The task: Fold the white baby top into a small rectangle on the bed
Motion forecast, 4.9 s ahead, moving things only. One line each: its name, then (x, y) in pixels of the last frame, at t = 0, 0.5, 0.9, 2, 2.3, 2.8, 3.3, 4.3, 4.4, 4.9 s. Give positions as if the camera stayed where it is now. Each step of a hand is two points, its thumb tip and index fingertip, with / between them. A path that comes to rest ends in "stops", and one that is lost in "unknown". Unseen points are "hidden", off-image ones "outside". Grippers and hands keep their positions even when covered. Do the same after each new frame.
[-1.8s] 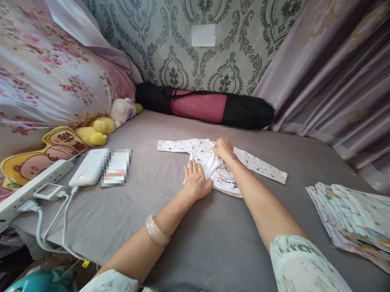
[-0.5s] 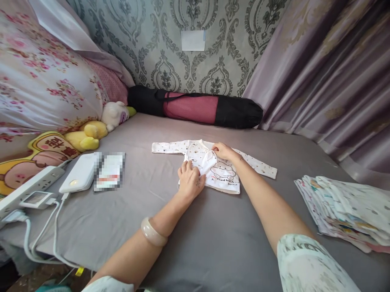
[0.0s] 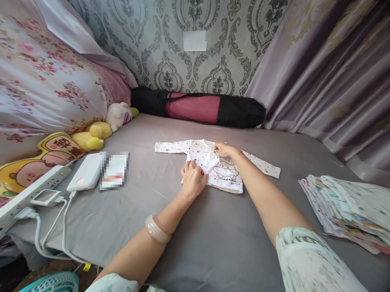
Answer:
left hand: (206, 176)/(203, 176) (204, 175)/(203, 177) (204, 174)/(202, 177) (210, 177)/(205, 166) (211, 174)/(206, 169) (218, 161)/(216, 152) (186, 155)/(185, 160) (191, 173)/(186, 167) (191, 174)/(189, 171) (183, 178)/(186, 177)
right hand: (216, 153)/(214, 152) (219, 150)/(213, 148) (215, 153)/(213, 152) (219, 166)/(224, 157) (220, 167)/(223, 158) (217, 172)/(221, 162) (223, 168)/(226, 157) (232, 179)/(237, 178) (233, 185)/(235, 182) (235, 193)/(235, 189)

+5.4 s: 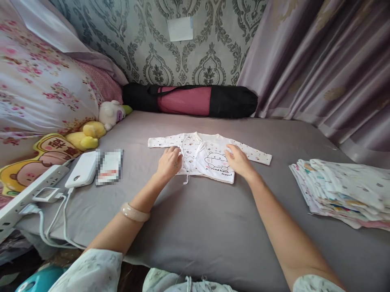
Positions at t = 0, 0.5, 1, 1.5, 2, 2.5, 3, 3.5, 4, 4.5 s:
left hand: (182, 156)/(183, 153) (191, 155)/(190, 152) (180, 163)/(177, 165) (173, 163)/(174, 164) (173, 154)/(176, 154) (180, 146)/(177, 152) (177, 152)/(177, 154) (182, 131)/(181, 132) (179, 152)/(177, 152) (175, 158)/(174, 153)
right hand: (226, 151)/(225, 146) (212, 160)/(219, 150) (195, 174)/(195, 161) (194, 177)/(192, 163) (194, 177)/(192, 164) (193, 177)/(192, 164) (193, 179)/(188, 169) (192, 179)/(188, 168) (193, 178)/(188, 168) (196, 171)/(192, 161)

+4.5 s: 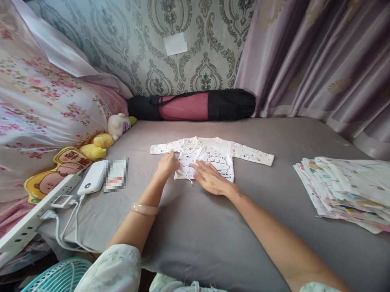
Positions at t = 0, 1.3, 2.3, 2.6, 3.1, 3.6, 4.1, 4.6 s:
left hand: (175, 163)/(175, 158) (207, 166)/(202, 156) (201, 164)/(187, 155) (202, 161)/(195, 152) (207, 168)/(202, 158) (210, 155)/(207, 156) (232, 156)/(231, 150) (233, 158)/(233, 151)
right hand: (194, 175)/(191, 165) (210, 143)/(217, 138) (189, 143)/(193, 138) (206, 139)/(210, 135) (222, 148)/(230, 143) (235, 146)/(243, 141) (241, 148)/(252, 144) (252, 148)/(266, 146)

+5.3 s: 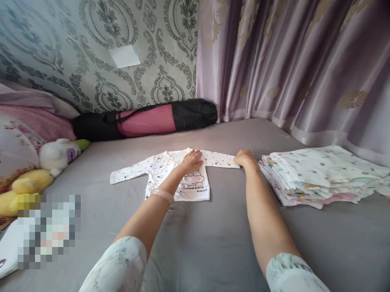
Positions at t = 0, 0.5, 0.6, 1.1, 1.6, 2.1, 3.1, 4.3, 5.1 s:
left hand: (201, 162)/(202, 154) (204, 163)/(201, 154) (205, 165)/(202, 153) (206, 167)/(205, 152) (188, 161)/(187, 150) (171, 157)/(172, 153) (177, 162)/(182, 155) (166, 157)/(163, 152) (126, 166)/(121, 165)
right hand: (238, 161)/(238, 157) (234, 146)/(233, 144) (232, 142)/(230, 141) (211, 136)/(212, 133) (195, 145)/(196, 142) (186, 156)/(185, 147) (181, 166)/(179, 159) (187, 158)/(193, 149) (185, 155)/(193, 147)

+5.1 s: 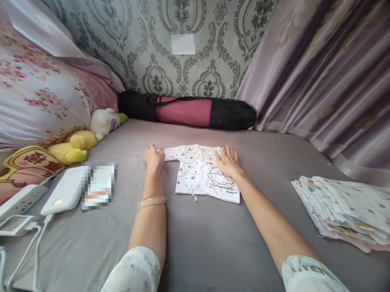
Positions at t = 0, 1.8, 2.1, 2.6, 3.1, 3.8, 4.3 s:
left hand: (161, 149)/(156, 146) (151, 140)/(151, 145) (151, 137)/(148, 142) (157, 135)/(154, 135) (184, 130)/(182, 134) (183, 148)/(183, 142) (190, 159)/(191, 149)
right hand: (217, 154)/(224, 148) (183, 155)/(182, 154) (179, 157)/(182, 150) (175, 160)/(182, 146) (207, 144)/(202, 147) (208, 152)/(206, 149) (215, 157)/(216, 151)

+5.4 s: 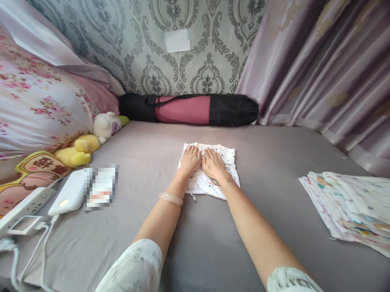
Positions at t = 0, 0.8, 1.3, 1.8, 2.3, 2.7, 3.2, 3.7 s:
left hand: (200, 154)/(200, 148) (195, 152)/(187, 146) (200, 153)/(190, 147) (205, 151)/(198, 145) (206, 154)/(199, 148) (204, 158)/(203, 150) (199, 158)/(200, 157) (200, 153)/(195, 147)
right hand: (203, 158)/(205, 150) (211, 156)/(216, 150) (220, 154)/(229, 150) (214, 152)/(217, 146) (212, 156)/(215, 149) (207, 158)/(207, 151) (202, 164)/(201, 152) (205, 157)/(206, 150)

